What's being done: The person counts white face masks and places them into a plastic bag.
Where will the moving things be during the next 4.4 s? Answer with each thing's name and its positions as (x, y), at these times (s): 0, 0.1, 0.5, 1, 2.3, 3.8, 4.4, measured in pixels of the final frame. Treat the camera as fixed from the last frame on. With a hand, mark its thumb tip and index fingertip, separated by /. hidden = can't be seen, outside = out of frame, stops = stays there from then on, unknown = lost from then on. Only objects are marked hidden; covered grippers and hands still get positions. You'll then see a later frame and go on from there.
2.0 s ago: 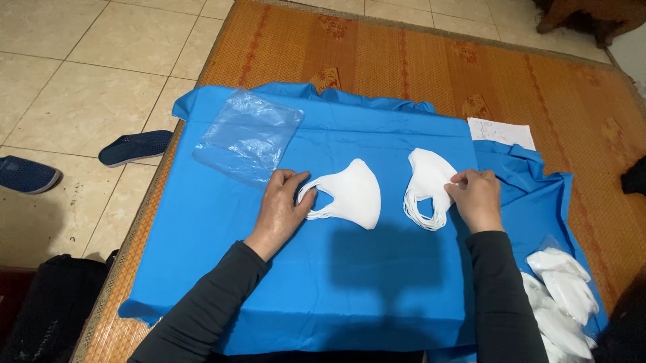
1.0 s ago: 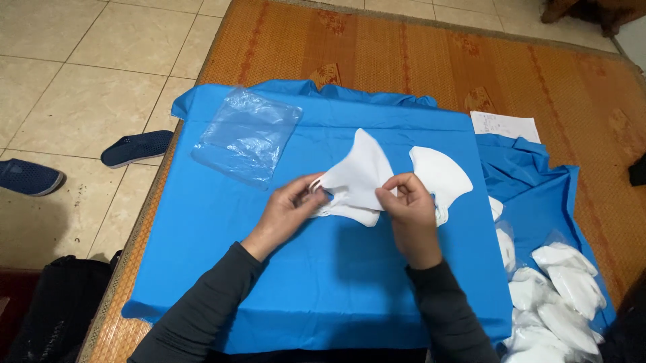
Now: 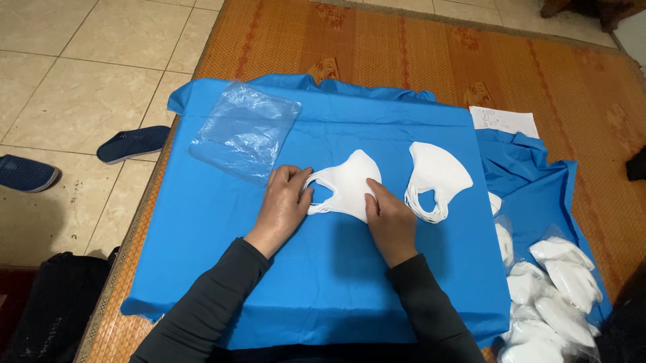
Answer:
white face mask: (439, 170) (439, 170) (439, 170) (434, 170) (416, 163) (354, 186) (354, 186)
left hand: (312, 190)/(312, 168) (309, 190)/(312, 170) (314, 190)/(307, 169) (314, 189)/(305, 168) (325, 199)/(321, 160) (313, 188)/(308, 167) (311, 184)/(303, 167)
right hand: (369, 196)/(371, 180) (370, 196)/(371, 181) (416, 184)/(419, 171) (452, 179)/(466, 170) (454, 176)/(450, 173) (389, 203)/(389, 182) (447, 179)/(461, 163)

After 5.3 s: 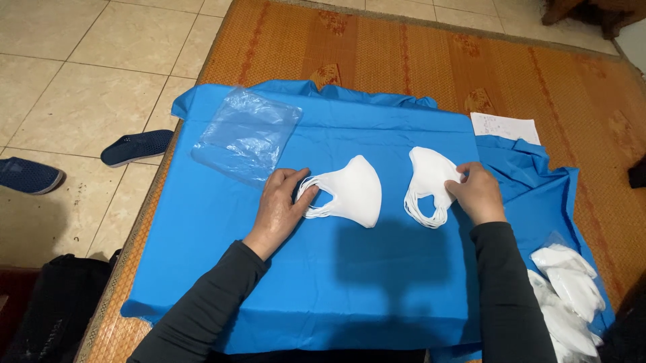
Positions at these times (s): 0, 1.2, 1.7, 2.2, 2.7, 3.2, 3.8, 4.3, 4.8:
white face mask: (434, 173) (362, 178) (353, 191) stops
white face mask: hidden (436, 175) (436, 175) (436, 175) (436, 175) (436, 175) (430, 176) (430, 175) (414, 177)
left hand: (315, 190)/(307, 172) (319, 196)/(318, 162) (310, 185)/(310, 165) (310, 194)/(313, 173) (318, 192)/(308, 170) (318, 192)/(309, 172) (319, 195)/(312, 176) (319, 196)/(312, 177) (325, 200)/(316, 166)
right hand: (447, 184)/(461, 170) (395, 187)/(393, 168) (377, 201)/(376, 182) (377, 203)/(372, 188) (440, 183)/(442, 169) (445, 188)/(460, 161) (444, 188)/(449, 164) (444, 190)/(449, 185) (436, 185)/(438, 182)

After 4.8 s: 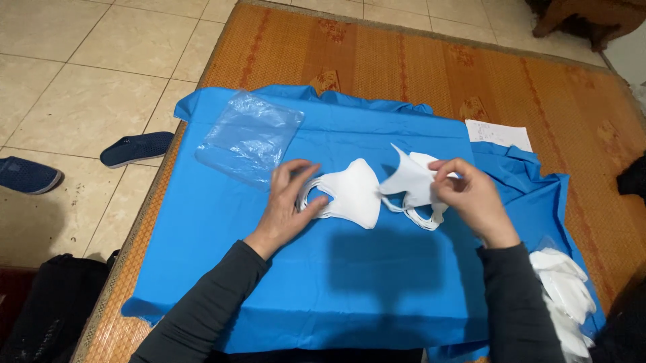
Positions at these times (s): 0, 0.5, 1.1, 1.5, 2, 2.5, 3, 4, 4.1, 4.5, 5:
white face mask: (415, 177) (356, 181) (351, 191) (351, 193) (355, 193) (355, 193) (355, 193) hidden hidden hidden hidden
white face mask: hidden (434, 180) (434, 180) (434, 180) (434, 180) (429, 178) (420, 178) (355, 190) stops
left hand: (326, 201)/(318, 167) (315, 186)/(320, 180) (315, 193)/(312, 173) (315, 197)/(313, 176) (316, 189)/(307, 171) (315, 189)/(308, 173) (320, 192)/(313, 170) (315, 188)/(315, 167) (317, 191)/(315, 169) (313, 197)/(315, 175) (316, 190)/(308, 172)
right hand: (435, 186)/(437, 184) (379, 195)/(377, 187) (377, 201)/(372, 186) (378, 203)/(373, 184) (445, 188)/(457, 172) (442, 190)/(450, 185) (443, 185)/(447, 184) (372, 204)/(373, 188) (371, 206)/(373, 188) (370, 207)/(369, 191) (442, 187)/(453, 172)

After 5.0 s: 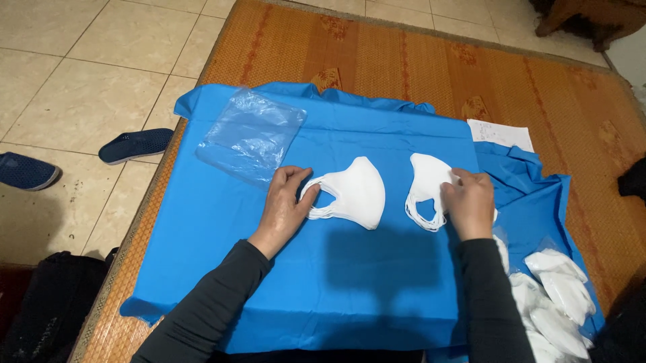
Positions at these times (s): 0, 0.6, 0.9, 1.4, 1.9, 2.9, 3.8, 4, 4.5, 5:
white face mask: (431, 178) (431, 178) (433, 175) (372, 180) (359, 188) (360, 191) stops
white face mask: hidden hidden hidden (442, 180) (442, 180) (442, 180) (434, 179) (434, 178) (434, 177) (397, 173)
left hand: (318, 188)/(310, 170) (318, 189)/(310, 172) (318, 192)/(312, 172) (335, 214)/(326, 160) (316, 186)/(311, 155) (320, 196)/(319, 175) (324, 191)/(314, 170) (324, 192)/(315, 171) (326, 194)/(316, 171) (331, 205)/(325, 162)
right hand: (444, 186)/(456, 171) (442, 189)/(450, 186) (448, 185)/(455, 183) (387, 193)/(394, 194) (383, 198)/(382, 185) (382, 203)/(382, 185) (446, 188)/(459, 180) (448, 189)/(458, 182) (449, 190)/(462, 171) (435, 177)/(432, 173)

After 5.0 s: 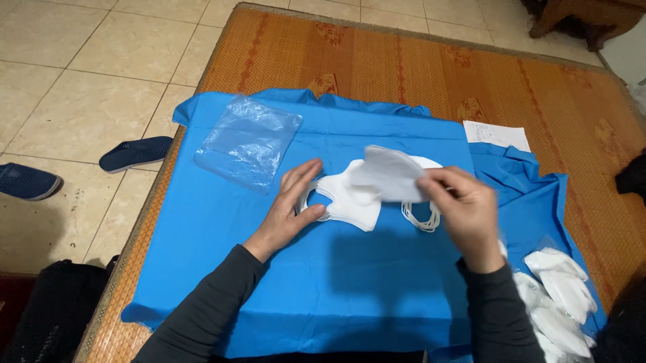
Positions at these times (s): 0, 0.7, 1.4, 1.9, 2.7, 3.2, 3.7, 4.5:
white face mask: (389, 175) (354, 191) (352, 193) (355, 194) (355, 194) hidden hidden hidden
white face mask: (428, 165) (428, 165) (428, 165) (428, 165) (430, 179) (391, 182) (361, 187) (352, 192)
left hand: (325, 208)/(319, 166) (314, 193)/(313, 168) (312, 198)/(316, 176) (319, 194)/(310, 174) (319, 194)/(311, 175) (319, 202)/(321, 171) (315, 191)/(315, 164) (313, 200)/(316, 174)
right hand: (426, 179)/(424, 175) (375, 202)/(379, 180) (373, 205)/(372, 188) (438, 187)/(442, 174) (444, 191)/(451, 180) (413, 184)/(399, 164) (379, 198)/(378, 181) (371, 201)/(368, 188)

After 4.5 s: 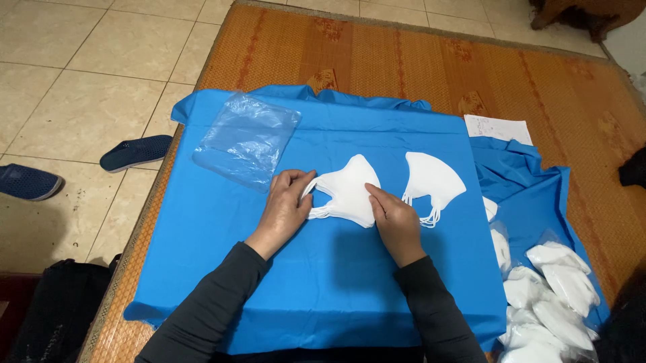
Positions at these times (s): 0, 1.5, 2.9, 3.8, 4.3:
white face mask: (433, 178) (427, 177) (360, 184) (353, 190) (356, 191)
right hand: (371, 198)/(367, 185) (441, 184)/(446, 176) (383, 193)/(390, 170) (376, 199)/(373, 186) (442, 188)/(453, 170)

